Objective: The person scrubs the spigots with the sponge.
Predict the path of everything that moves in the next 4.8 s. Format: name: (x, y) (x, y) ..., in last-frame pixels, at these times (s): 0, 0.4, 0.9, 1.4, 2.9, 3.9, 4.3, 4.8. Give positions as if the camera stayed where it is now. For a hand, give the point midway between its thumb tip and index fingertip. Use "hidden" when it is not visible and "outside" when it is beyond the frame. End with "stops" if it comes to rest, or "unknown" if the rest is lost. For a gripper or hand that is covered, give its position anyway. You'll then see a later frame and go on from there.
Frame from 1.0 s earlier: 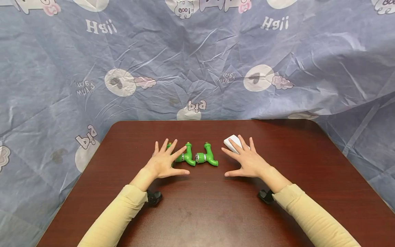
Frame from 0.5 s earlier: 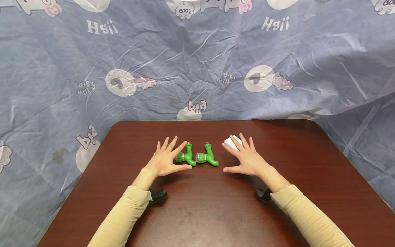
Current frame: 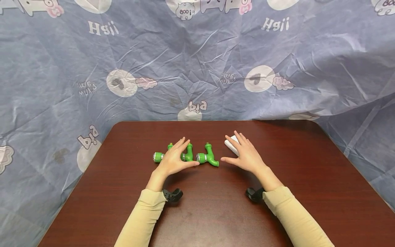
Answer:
green plastic spigot: (210, 157) (210, 157) (210, 157) (210, 157) (211, 150) (209, 122) (212, 137) (211, 140)
white rectangular sponge: (233, 144) (233, 144) (233, 144) (238, 146) (236, 140) (214, 136) (231, 125) (219, 129)
left hand: (198, 151) (204, 151) (205, 154) (204, 155) (207, 151) (204, 140) stops
right hand: (229, 148) (233, 141) (241, 140) (246, 144) (243, 144) (224, 145) (239, 134) (229, 138)

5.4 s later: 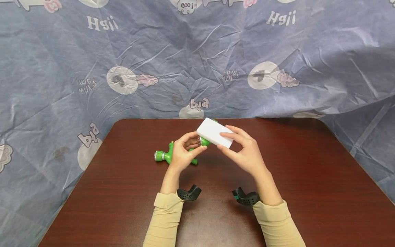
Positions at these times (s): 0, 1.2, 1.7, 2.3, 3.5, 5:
white rectangular sponge: (215, 133) (227, 130) (220, 132) (221, 131) (231, 125) (221, 135)
right hand: (226, 141) (236, 137) (229, 140) (230, 139) (237, 134) (232, 143)

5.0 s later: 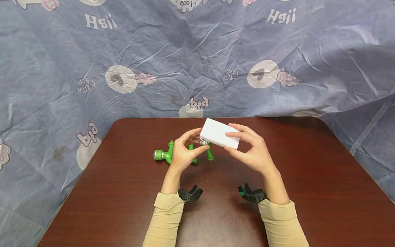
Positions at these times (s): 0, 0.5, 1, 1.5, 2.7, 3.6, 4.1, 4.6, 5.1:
green plastic spigot: (209, 147) (206, 142) (205, 143) (205, 141) (211, 147) (209, 144) (207, 137) stops

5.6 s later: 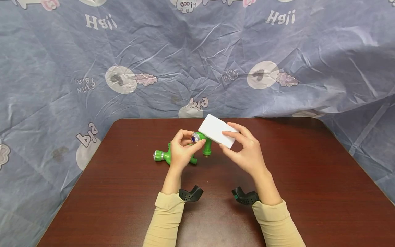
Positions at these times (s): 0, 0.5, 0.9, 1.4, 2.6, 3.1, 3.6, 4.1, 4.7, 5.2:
green plastic spigot: (207, 140) (208, 136) (210, 139) (212, 137) (211, 140) (206, 139) (212, 132) (199, 133) (196, 133) (206, 126)
white rectangular sponge: (217, 131) (231, 123) (219, 129) (232, 123) (219, 129) (216, 129) (233, 123) (217, 130) (215, 130) (235, 123)
right hand: (228, 139) (239, 132) (229, 138) (239, 132) (229, 138) (227, 137) (240, 131) (228, 138) (227, 138) (242, 131)

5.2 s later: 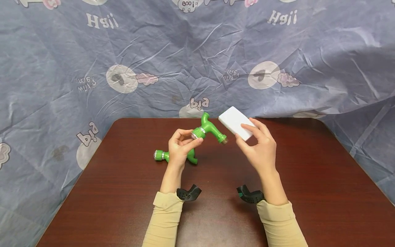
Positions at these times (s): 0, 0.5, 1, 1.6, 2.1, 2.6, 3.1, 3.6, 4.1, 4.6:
green plastic spigot: (207, 126) (196, 131) (206, 125) (207, 127) (203, 131) (203, 130) (204, 131) (205, 130) stops
white rectangular sponge: (236, 123) (215, 133) (236, 123) (230, 128) (221, 131) (227, 128) (222, 128) (228, 126) (225, 128) (227, 123)
right hand: (244, 131) (227, 142) (245, 132) (239, 134) (231, 140) (237, 134) (232, 134) (238, 132) stops

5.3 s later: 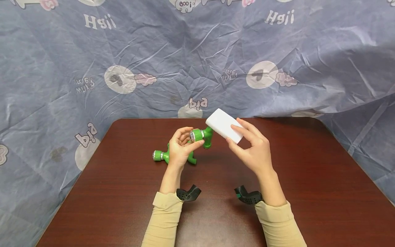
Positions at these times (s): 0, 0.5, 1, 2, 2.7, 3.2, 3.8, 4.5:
green plastic spigot: (207, 134) (203, 135) (193, 145) (204, 142) (190, 138) (159, 130) (138, 137) (136, 146)
white rectangular sponge: (225, 126) (225, 126) (208, 136) (229, 124) stops
left hand: (202, 135) (203, 133) (204, 137) (207, 136) (186, 139) (157, 137) (140, 143) (138, 150)
right hand: (237, 132) (234, 133) (220, 143) (239, 131) stops

